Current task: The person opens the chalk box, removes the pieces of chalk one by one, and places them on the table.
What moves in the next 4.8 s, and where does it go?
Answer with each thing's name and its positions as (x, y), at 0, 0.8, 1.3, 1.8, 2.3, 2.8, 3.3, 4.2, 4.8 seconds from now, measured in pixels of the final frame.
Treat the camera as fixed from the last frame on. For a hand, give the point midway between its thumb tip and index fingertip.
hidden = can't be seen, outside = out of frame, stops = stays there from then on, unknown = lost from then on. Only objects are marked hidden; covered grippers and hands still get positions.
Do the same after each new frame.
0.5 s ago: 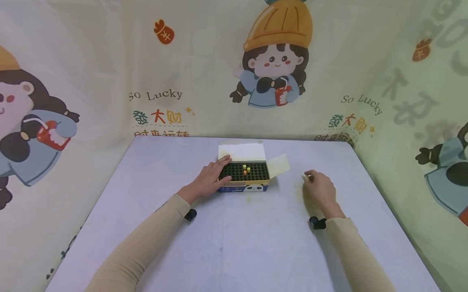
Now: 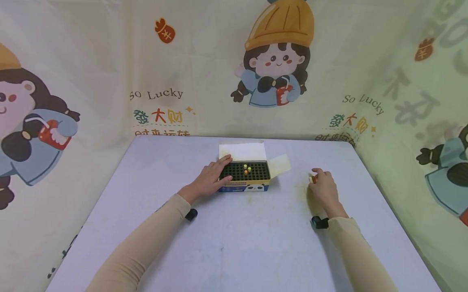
right hand: (314, 177) (314, 170) (302, 153) (281, 150) (254, 165) (248, 172) (248, 171) (249, 168) (250, 167)

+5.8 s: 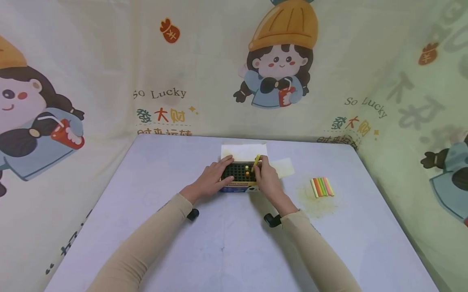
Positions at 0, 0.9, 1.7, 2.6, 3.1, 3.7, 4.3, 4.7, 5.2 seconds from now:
bright yellow chalk stick: (256, 162) (278, 162) (302, 170) (310, 185) (310, 185) (311, 189) stops
right hand: (255, 163) (279, 163) (303, 173) (317, 187) (316, 189) (315, 184) (295, 158) (275, 153) (246, 172)

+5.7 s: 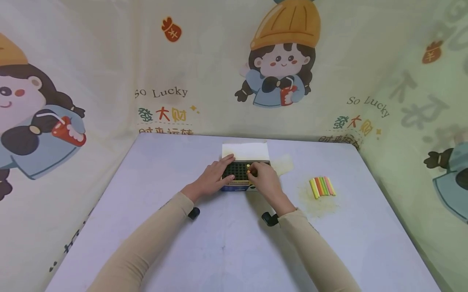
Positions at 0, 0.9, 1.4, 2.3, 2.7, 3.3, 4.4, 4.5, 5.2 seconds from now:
orange chalk stick: (249, 172) (248, 171) (245, 169) (251, 158) (268, 154) (295, 163) (310, 184) (310, 184) (312, 189)
right hand: (248, 174) (248, 167) (247, 168) (252, 164) (269, 159) (297, 163) (317, 185) (317, 185) (315, 170)

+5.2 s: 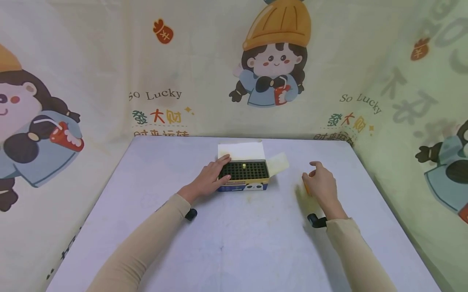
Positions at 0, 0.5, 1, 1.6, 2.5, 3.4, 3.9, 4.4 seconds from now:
pale yellow chalk stick: (244, 165) (244, 165) (244, 166) (244, 165) (246, 160) (304, 166) (300, 181) (302, 185)
right hand: (310, 168) (272, 150) (244, 166) (243, 166) (244, 158) (304, 160) (300, 179) (303, 181)

